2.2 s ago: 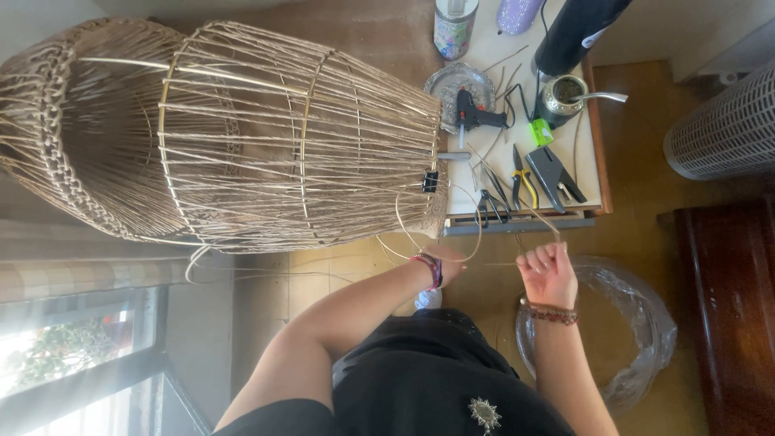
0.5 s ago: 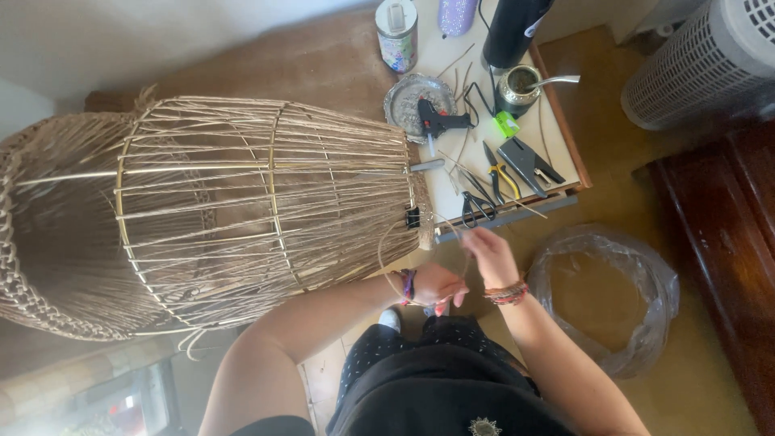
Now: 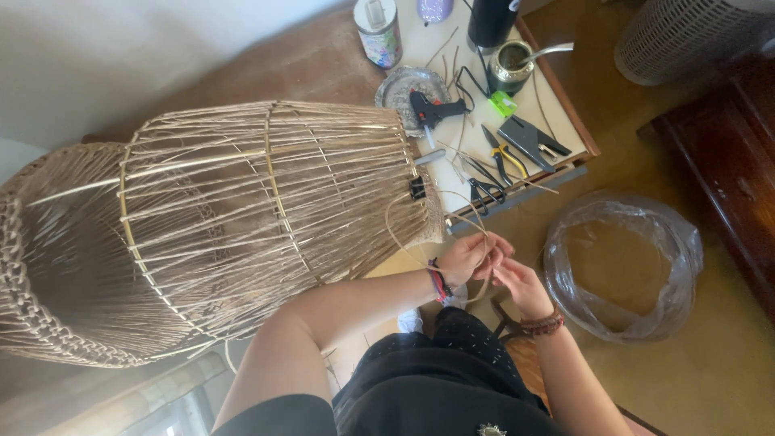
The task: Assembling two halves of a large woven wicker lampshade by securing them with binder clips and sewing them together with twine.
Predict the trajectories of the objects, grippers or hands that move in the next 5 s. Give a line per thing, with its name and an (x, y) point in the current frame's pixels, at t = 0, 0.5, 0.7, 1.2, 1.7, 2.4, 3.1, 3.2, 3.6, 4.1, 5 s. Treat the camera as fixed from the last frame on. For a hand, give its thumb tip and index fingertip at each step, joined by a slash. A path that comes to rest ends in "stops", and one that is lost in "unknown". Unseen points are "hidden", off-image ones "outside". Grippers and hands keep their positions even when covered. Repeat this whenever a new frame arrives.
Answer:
long strand of tan twine: (487, 242) (519, 247) (497, 251) (510, 249) (531, 274) (506, 254) (461, 251) (461, 254) (465, 232) (463, 246) (478, 250)
left hand: (493, 239)/(507, 246) (508, 249)/(517, 232) (515, 278)/(513, 289) (521, 249)/(526, 233) (446, 286)/(460, 263) (459, 275)/(457, 279) (440, 285)/(429, 282) (438, 287)/(428, 282) (445, 282)/(435, 279) (435, 257)/(449, 258) (434, 263)/(437, 255)
right hand: (491, 266)/(484, 272) (532, 258)/(527, 269) (509, 256)/(497, 256) (526, 267)/(519, 265) (574, 238)/(569, 255) (508, 291)/(507, 286) (490, 203)/(465, 219) (484, 203)/(465, 217) (518, 196)/(489, 211) (461, 262)/(462, 261) (506, 243)/(507, 247)

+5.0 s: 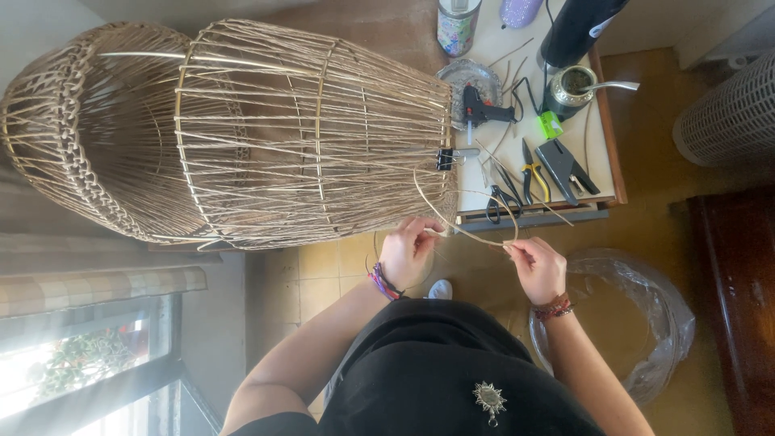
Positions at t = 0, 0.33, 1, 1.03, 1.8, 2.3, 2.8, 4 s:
long strand of tan twine: (482, 240) (482, 241) (469, 279) (469, 281) (507, 260) (537, 269) (546, 208) (520, 206)
left hand: (436, 238)/(442, 230) (450, 235)/(455, 233) (521, 228)/(513, 256) (523, 237)/(512, 262) (487, 193)/(498, 217) (473, 194)/(480, 185) (479, 191)/(495, 191) (497, 242)/(513, 224)
right hand: (510, 243)/(509, 248) (505, 260)/(498, 257) (526, 213)/(507, 228) (522, 206)/(496, 227) (517, 242)/(508, 244) (546, 209)/(537, 221) (550, 217)/(542, 227) (524, 204)/(518, 209)

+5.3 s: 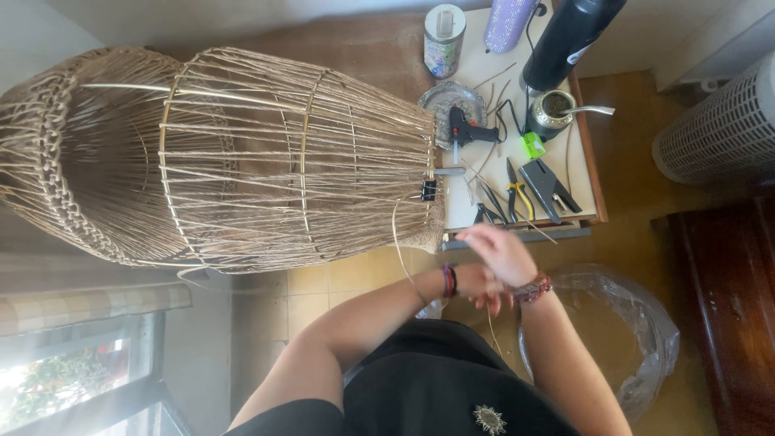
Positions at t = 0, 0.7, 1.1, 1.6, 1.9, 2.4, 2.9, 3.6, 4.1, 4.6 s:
long strand of tan twine: (488, 309) (497, 229) (505, 225) (503, 294) (516, 228) (516, 235) (473, 269) (483, 219) (492, 242) (478, 216)
left hand: (510, 288)/(501, 309) (477, 238)/(487, 258) (466, 208)/(482, 220) (515, 252)/(510, 257) (476, 214)/(491, 227) (471, 211)/(480, 196) (485, 231)/(487, 247) (511, 284)/(510, 299) (492, 267)/(498, 263) (478, 276)/(482, 261)
right hand: (477, 234)/(468, 236) (510, 235)/(501, 236) (532, 231)/(525, 228) (480, 220)/(476, 217) (525, 232)/(518, 218) (533, 279)/(530, 252) (556, 273)/(544, 238) (492, 227)/(481, 235) (494, 239)/(481, 243) (486, 236)/(468, 240)

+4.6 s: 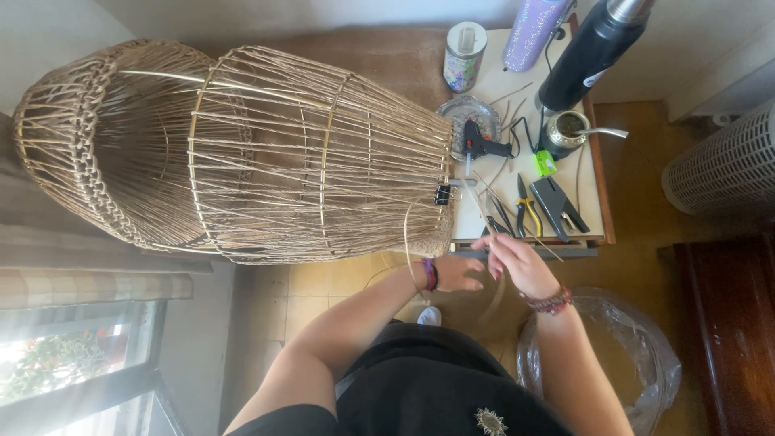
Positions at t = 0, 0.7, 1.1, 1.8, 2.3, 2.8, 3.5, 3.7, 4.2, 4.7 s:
large woven wicker lampshade: (236, 155) (236, 155) (236, 155) (236, 155) (213, 186) (197, 188) (173, 147) (183, 141) (216, 142) (237, 140)
long strand of tan twine: (487, 225) (411, 204) (414, 203) (412, 215) (330, 222) (307, 210) (134, 242) (165, 243) (191, 252) (247, 248)
black binder clip: (443, 194) (442, 196) (464, 199) stops
left hand: (482, 286)/(487, 271) (403, 225)/(400, 213) (383, 207)/(390, 209) (383, 224)/(386, 225) (222, 211)/(227, 211) (171, 184)/(182, 182) (146, 166)/(152, 178) (165, 167)/(169, 177) (208, 181)/(214, 190) (287, 161)/(296, 172)
right hand: (493, 246)/(475, 248) (460, 199)/(453, 191) (477, 200)/(472, 205) (439, 201)/(440, 223) (439, 225)/(439, 242) (450, 241)/(447, 250) (449, 181)/(446, 199) (456, 168)/(454, 188) (473, 175)/(473, 182) (452, 187)/(467, 178)

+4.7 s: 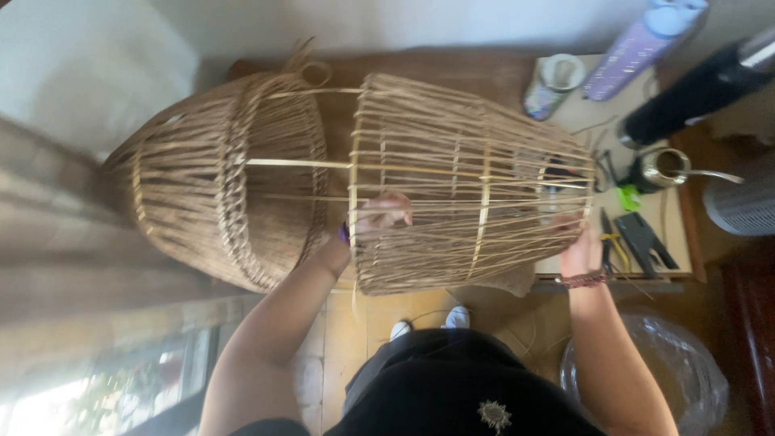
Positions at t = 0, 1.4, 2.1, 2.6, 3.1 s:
large woven wicker lampshade: (357, 184) (347, 184) (375, 197) (381, 187) (381, 187)
long strand of tan twine: (355, 291) (505, 214) (587, 240) (613, 235) (621, 264)
left hand: (408, 205)/(413, 215) (438, 215)/(455, 204) (515, 253)/(528, 212) (534, 241)/(544, 215) (590, 246)/(595, 237)
right hand: (563, 228)/(579, 220) (568, 213)/(560, 223) (588, 226)/(585, 236) (627, 237)/(625, 249) (633, 284)/(641, 299)

